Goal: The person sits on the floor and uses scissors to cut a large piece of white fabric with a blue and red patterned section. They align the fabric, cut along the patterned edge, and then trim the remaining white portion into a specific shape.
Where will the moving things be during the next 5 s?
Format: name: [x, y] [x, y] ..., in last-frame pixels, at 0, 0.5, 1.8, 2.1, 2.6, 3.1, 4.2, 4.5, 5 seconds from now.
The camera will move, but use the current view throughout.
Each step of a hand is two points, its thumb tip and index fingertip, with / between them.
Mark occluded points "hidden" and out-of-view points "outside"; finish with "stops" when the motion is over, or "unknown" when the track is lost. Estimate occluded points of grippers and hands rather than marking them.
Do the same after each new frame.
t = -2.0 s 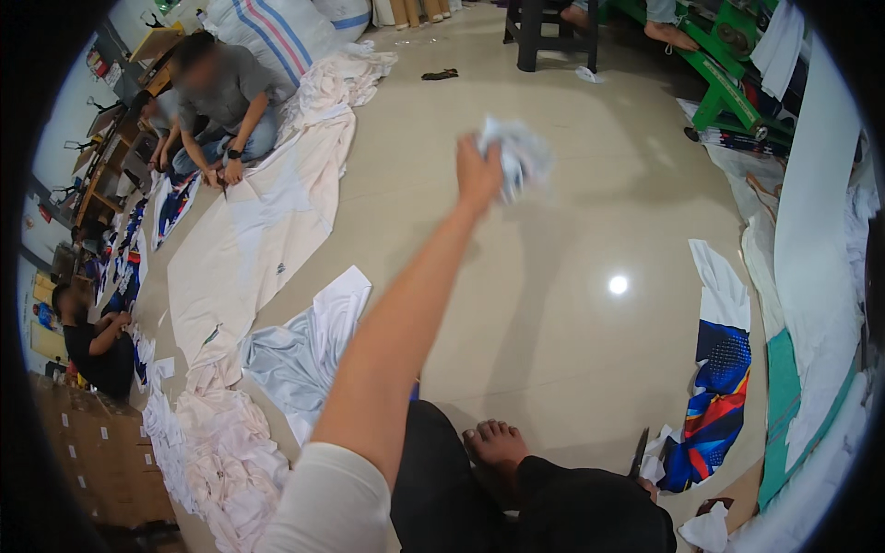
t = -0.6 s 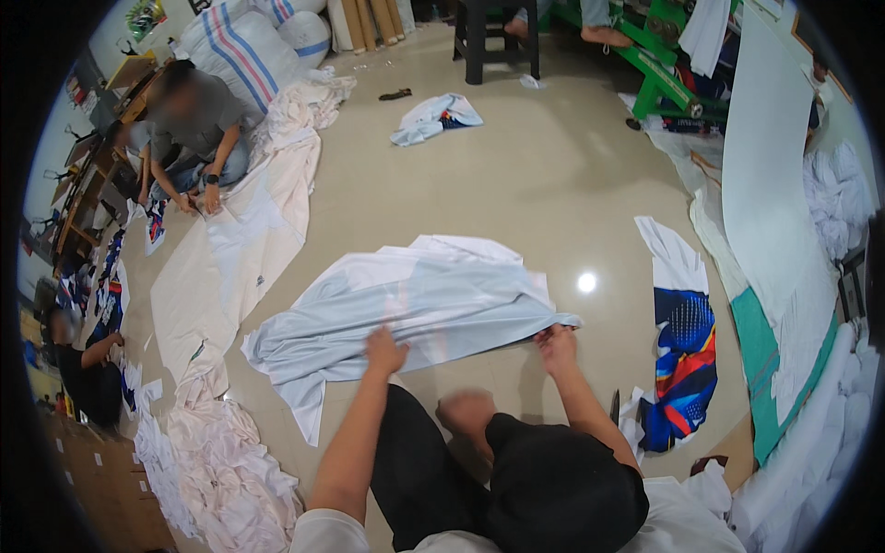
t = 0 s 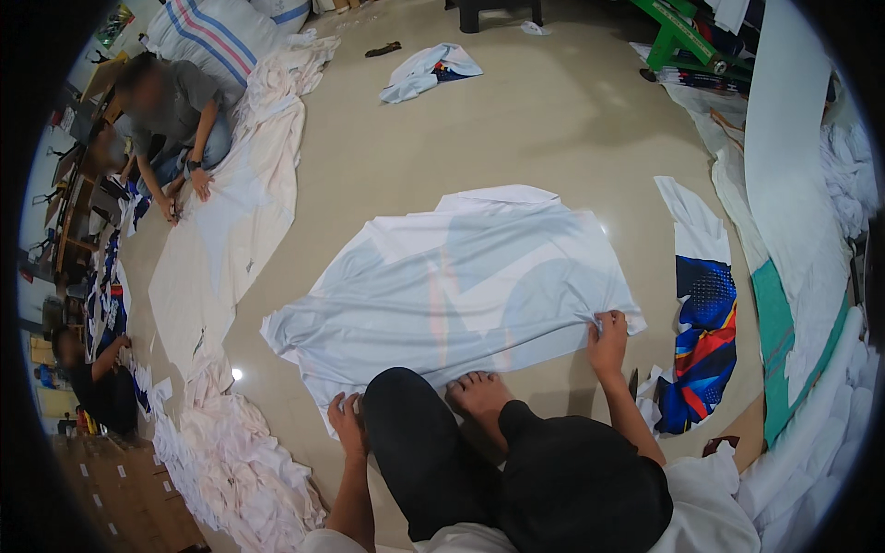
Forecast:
large white fabric with blue and red print: [456, 293] [437, 293] [446, 160] [442, 217] [430, 233] [446, 248] [458, 244] stops
left hand: [362, 406]/[351, 397] [339, 410]/[330, 399] [165, 304]/[159, 286] [241, 360]/[242, 339] [300, 391]/[301, 373] [287, 407]/[289, 395] [265, 343]/[267, 352] [264, 339]/[265, 347] [264, 340]/[257, 335]
right hand: [590, 328]/[599, 314] [595, 334]/[600, 314] [719, 151]/[702, 116] [670, 229]/[650, 202] [640, 291]/[625, 275] [670, 274]/[667, 264] [621, 203]/[624, 205] stops

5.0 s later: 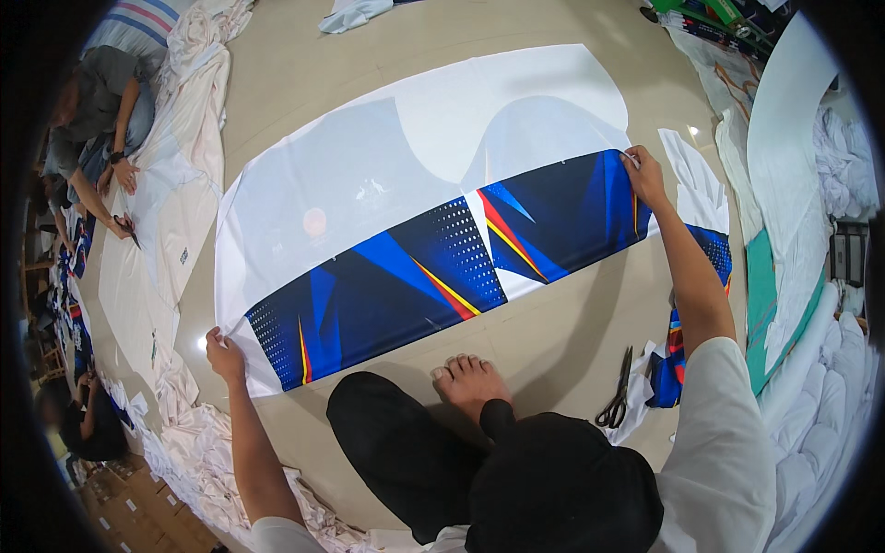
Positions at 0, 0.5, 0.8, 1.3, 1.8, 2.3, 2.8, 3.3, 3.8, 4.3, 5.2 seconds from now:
black scissors: [618, 391] [618, 391] [618, 391] [618, 391] [619, 390] [621, 380] [623, 379] [590, 371] [532, 345] [522, 331] [522, 330]
left hand: [225, 333]/[216, 329] [249, 318]/[241, 313] [246, 323]/[239, 316] [267, 300]/[253, 290] [465, 259]/[432, 230] [472, 259]/[440, 231] [469, 260]/[439, 231] [474, 258]/[444, 229] [465, 253]/[432, 226] [447, 252]/[414, 227] unknown
right hand: [624, 156]/[628, 152] [632, 163]/[631, 151] [633, 163]/[633, 150] [637, 158]/[645, 147] [616, 367]/[628, 360] [605, 411]/[622, 399] [610, 410]/[614, 408] [573, 388]/[584, 396] [532, 362]/[535, 377] [522, 352]/[528, 366] [521, 353]/[532, 366]

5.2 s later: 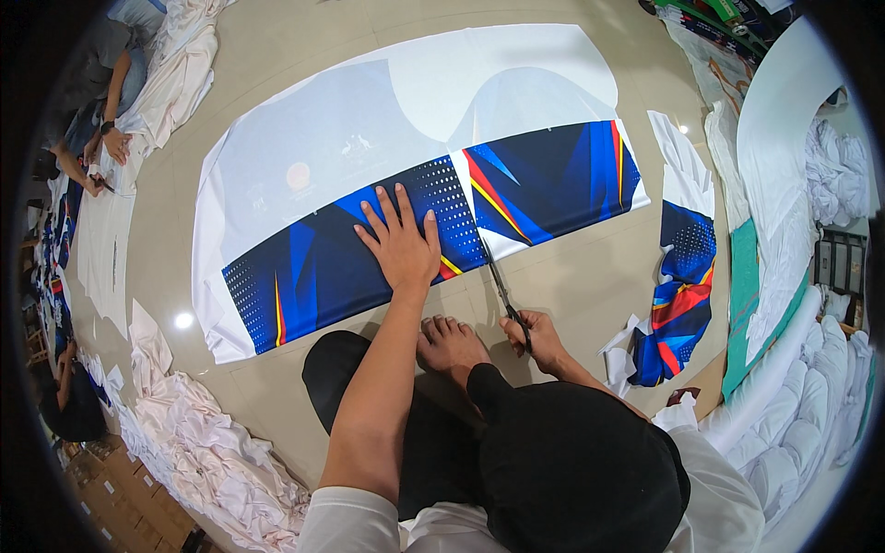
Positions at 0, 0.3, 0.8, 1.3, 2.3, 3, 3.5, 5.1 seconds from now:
black scissors: [503, 292] [503, 293] [503, 297] [499, 287] [498, 279] [494, 264] [494, 265] [485, 237]
right hand: [501, 319]/[511, 335] [501, 322]/[512, 336] [501, 325]/[510, 338] [498, 314]/[506, 329] [496, 310]/[505, 322] [491, 290]/[499, 304] [490, 290]/[499, 303] [480, 261]/[490, 274]

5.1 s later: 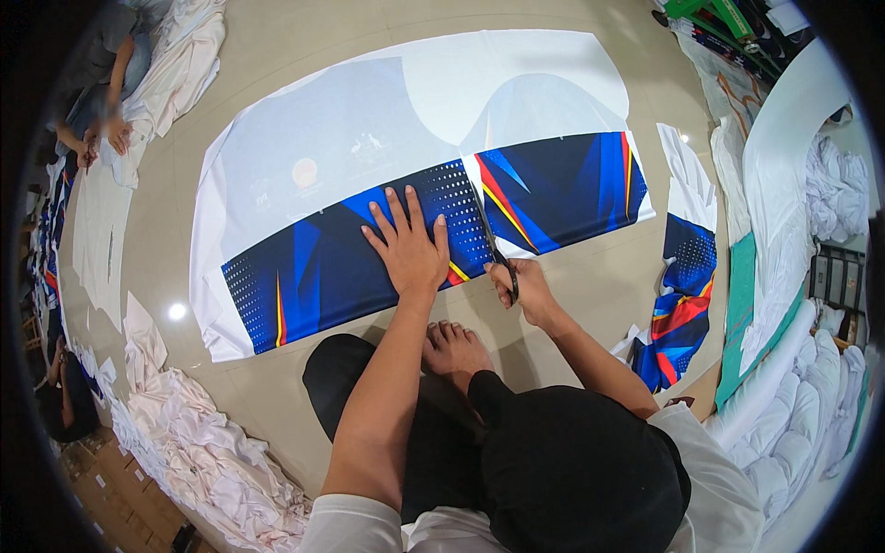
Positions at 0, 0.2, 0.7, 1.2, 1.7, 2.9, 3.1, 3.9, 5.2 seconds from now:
black scissors: [492, 243] [491, 240] [491, 242] [486, 228] [484, 226] [477, 206] [477, 203] [483, 193] [507, 158]
right hand: [487, 267]/[496, 281] [485, 260]/[495, 275] [484, 263]/[493, 275] [478, 244]/[490, 257] [478, 247]/[488, 257] [472, 227]/[483, 241] [470, 223]/[481, 237] [481, 218]/[492, 233] [527, 178]/[545, 179]

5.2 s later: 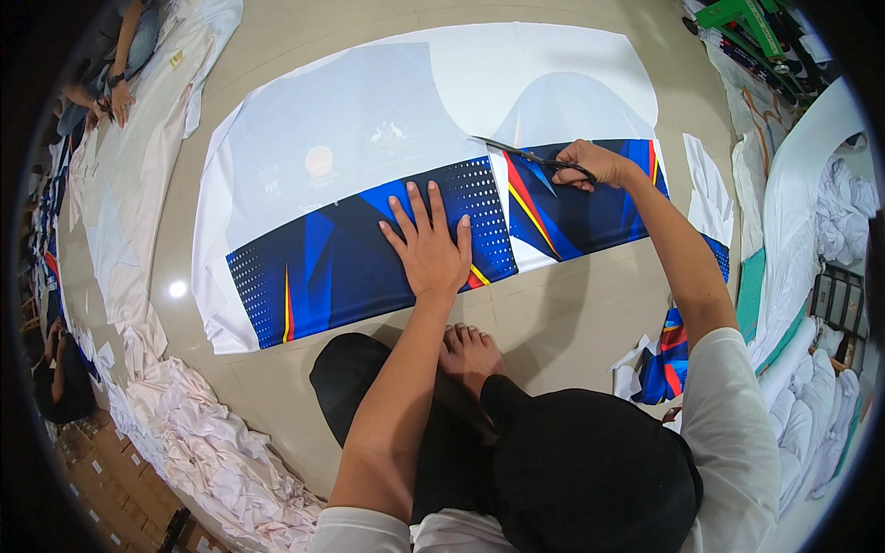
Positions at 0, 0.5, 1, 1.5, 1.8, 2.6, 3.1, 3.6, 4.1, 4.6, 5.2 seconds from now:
black scissors: [534, 158] [534, 157] [534, 156] [532, 155] [530, 158] [516, 157] [511, 160] [508, 165] [495, 163] [487, 162] [482, 162]
right hand: [554, 180]/[572, 183] [554, 179]/[571, 183] [553, 179]/[571, 182] [553, 179]/[573, 180] [551, 182]/[568, 188] [532, 182]/[548, 188] [524, 185]/[540, 194] [518, 191]/[531, 199] [500, 189]/[512, 201] [487, 186]/[499, 197] [480, 186]/[494, 197]

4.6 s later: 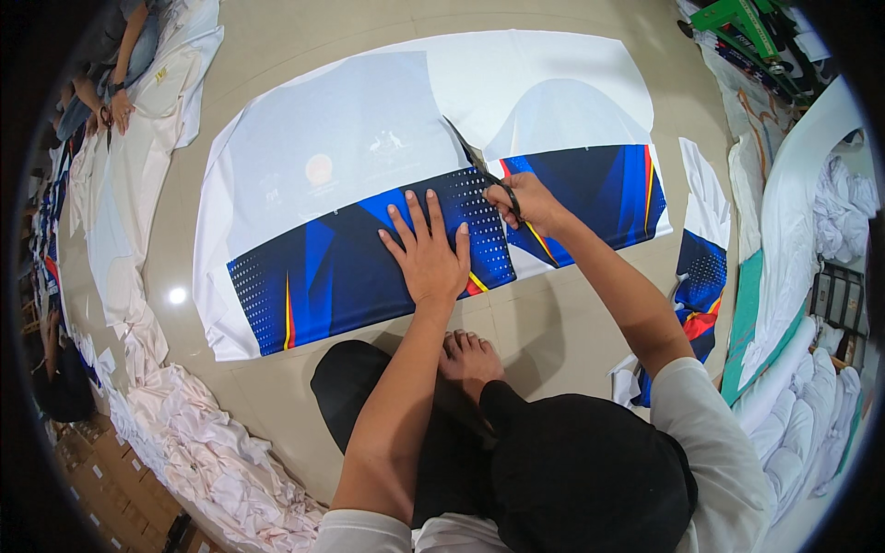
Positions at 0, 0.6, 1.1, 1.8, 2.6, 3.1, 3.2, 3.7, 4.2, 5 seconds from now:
black scissors: [484, 170] [479, 170] [473, 158] [468, 158] [460, 150] [453, 144] [453, 143] [448, 135] [446, 126] [442, 124]
right hand: [484, 193]/[497, 205] [478, 193]/[491, 204] [468, 180]/[482, 195] [462, 180]/[473, 192] [453, 169]/[463, 182] [446, 161]/[455, 174] [445, 162]/[453, 175] [440, 154]/[447, 168] [435, 142]/[440, 158] [433, 144]/[437, 159]

